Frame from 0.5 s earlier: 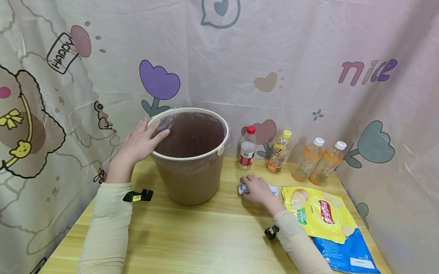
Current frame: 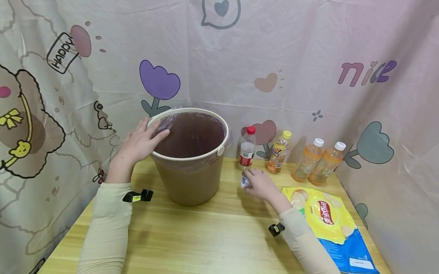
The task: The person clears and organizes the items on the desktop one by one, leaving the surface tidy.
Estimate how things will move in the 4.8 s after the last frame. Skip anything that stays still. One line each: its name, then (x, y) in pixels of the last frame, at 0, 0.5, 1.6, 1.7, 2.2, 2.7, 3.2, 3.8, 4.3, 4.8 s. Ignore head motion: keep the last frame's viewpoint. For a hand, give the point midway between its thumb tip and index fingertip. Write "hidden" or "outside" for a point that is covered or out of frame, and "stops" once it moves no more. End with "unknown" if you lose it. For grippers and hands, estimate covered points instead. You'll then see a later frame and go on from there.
crumpled white paper ball: (246, 181) (245, 170) (240, 142) (239, 138) (224, 128) (202, 127) (191, 129) hidden hidden hidden
right hand: (240, 182) (240, 172) (236, 140) (235, 137) (219, 124) (197, 125) (186, 126) (185, 127) (199, 129) (217, 137)

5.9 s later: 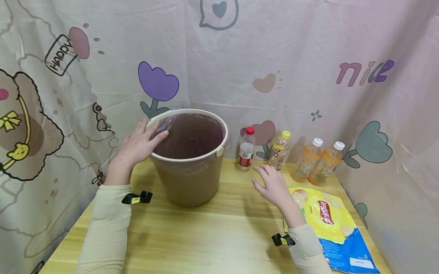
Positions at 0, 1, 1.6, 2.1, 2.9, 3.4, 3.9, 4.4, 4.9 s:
crumpled white paper ball: hidden (270, 191) (268, 193) (267, 194) (264, 190) (264, 183) (259, 176) (253, 162) (247, 150)
right hand: (249, 175) (263, 189) (263, 192) (262, 196) (259, 191) (259, 185) (255, 176) (249, 162) (244, 148)

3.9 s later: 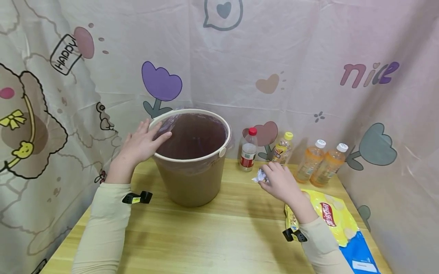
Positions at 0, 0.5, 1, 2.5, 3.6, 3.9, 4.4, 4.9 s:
crumpled white paper ball: (261, 177) (255, 163) (250, 150) (198, 131) hidden hidden hidden hidden
right hand: (257, 177) (252, 163) (247, 149) (191, 130) (186, 135) (190, 136) (201, 142) (220, 154)

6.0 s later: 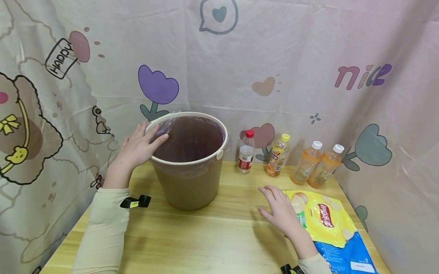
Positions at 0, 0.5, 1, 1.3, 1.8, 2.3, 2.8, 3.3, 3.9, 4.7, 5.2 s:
yellow chip bag: (320, 216) (320, 216) (320, 217) (320, 217) (319, 217) (317, 216) (316, 215) (313, 210) (309, 205) (279, 189) (275, 171)
right hand: (255, 200) (276, 218) (285, 226) (285, 226) (283, 227) (282, 225) (288, 221) (290, 214) (291, 207) (283, 190) (280, 173)

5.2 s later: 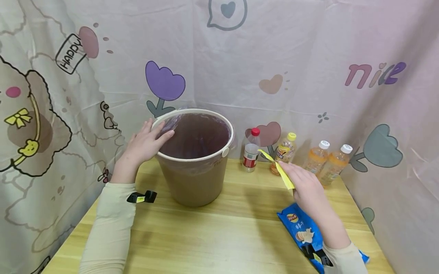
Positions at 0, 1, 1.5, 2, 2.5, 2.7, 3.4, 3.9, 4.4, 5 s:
yellow chip bag: (281, 170) (275, 142) (261, 125) (240, 111) (209, 115) (199, 128) (203, 145) (196, 150) hidden hidden
right hand: (286, 172) (281, 142) (266, 123) (243, 113) (217, 120) (210, 133) (218, 144) (216, 141) (220, 145) (241, 167)

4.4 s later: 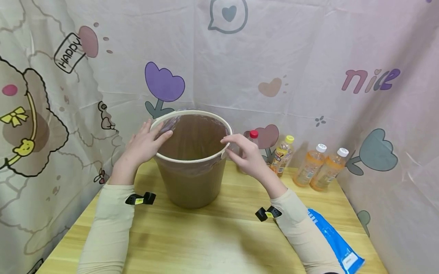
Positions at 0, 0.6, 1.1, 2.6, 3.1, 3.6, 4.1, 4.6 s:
blue chip bag: (333, 241) (333, 241) (333, 241) (314, 239) (314, 240) (306, 236) (297, 228) (288, 221)
right hand: (219, 147) (240, 169) (266, 188) (331, 255) (335, 269) (326, 264) (309, 256) (291, 248)

